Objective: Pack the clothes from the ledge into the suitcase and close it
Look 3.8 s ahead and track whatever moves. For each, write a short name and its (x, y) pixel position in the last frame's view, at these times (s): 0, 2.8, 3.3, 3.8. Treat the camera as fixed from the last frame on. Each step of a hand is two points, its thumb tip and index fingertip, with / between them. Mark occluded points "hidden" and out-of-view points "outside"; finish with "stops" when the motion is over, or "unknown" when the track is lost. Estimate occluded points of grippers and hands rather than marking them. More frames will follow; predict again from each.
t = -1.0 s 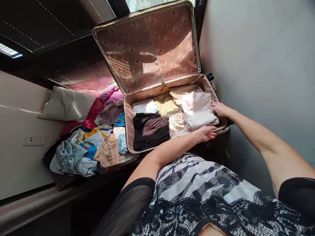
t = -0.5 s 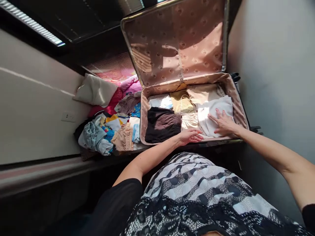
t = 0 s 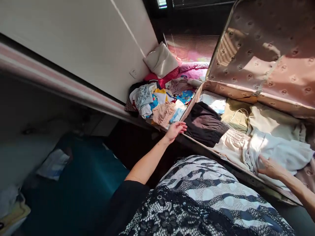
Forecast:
small pale blue and white garment: (178, 111) (244, 117) (212, 99) (210, 97)
peach shorts: (163, 113) (159, 103) (156, 117) (173, 114)
left hand: (185, 125)/(185, 125) (146, 102)/(151, 99) (141, 117)/(147, 111) (157, 112)/(164, 109)
right hand: (252, 165)/(250, 145) (247, 119)/(250, 120) (216, 101)/(224, 94) (203, 98)/(204, 97)

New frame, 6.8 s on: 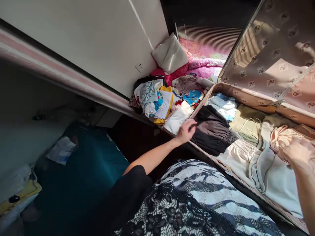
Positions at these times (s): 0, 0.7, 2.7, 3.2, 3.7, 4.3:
light denim shorts: (149, 94) (149, 94) (207, 141) (258, 123) (256, 125) (253, 122)
left hand: (194, 129)/(197, 125) (180, 122)/(176, 115) (191, 130)/(197, 136) (236, 117)/(245, 120) (238, 129)/(249, 124) (232, 139)/(243, 129)

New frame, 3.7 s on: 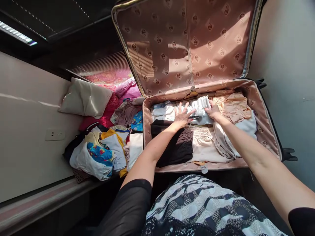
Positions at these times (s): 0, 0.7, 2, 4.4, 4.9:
small blue patterned garment: (137, 121) (137, 121) (137, 121) hidden (206, 149)
left hand: (191, 119)/(194, 110) (192, 132)/(192, 118) (142, 162)/(144, 156) (112, 156)/(95, 157) (101, 163)/(96, 156)
right hand: (202, 105)/(204, 99) (197, 124)/(199, 114) (214, 149)/(199, 147) unknown

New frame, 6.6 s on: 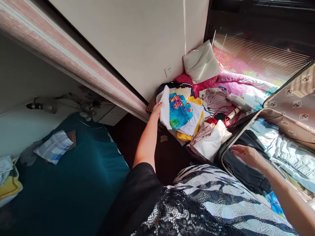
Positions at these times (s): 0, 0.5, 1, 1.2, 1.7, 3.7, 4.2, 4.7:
thin white garment: (165, 107) (189, 128) (301, 138) (297, 131) (267, 138) (269, 136) stops
turquoise floral garment: (180, 111) (180, 111) (180, 111) (180, 111) (180, 111) (199, 123) (301, 179) (303, 212)
left hand: (166, 101)/(166, 103) (195, 127)/(193, 130) (268, 141)/(264, 142) (284, 146)/(286, 145) (255, 133)/(251, 122) (185, 116)/(188, 116) (269, 172)/(264, 163) (267, 196)/(280, 189)
right hand: (232, 150)/(231, 150) (203, 113)/(196, 119) (298, 148)/(300, 141) (311, 147)/(314, 147) (280, 151)/(289, 150) (207, 129)/(210, 125) outside/(314, 181) unknown

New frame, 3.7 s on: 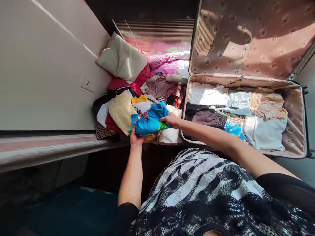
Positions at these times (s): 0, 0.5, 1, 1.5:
turquoise floral garment: (150, 119) (227, 115) (240, 132) (230, 131)
left hand: (134, 121)/(139, 119) (213, 123)/(209, 118) (225, 137)/(230, 127) (230, 142)/(235, 133)
right hand: (158, 121)/(159, 115) (244, 116)/(238, 110) unknown

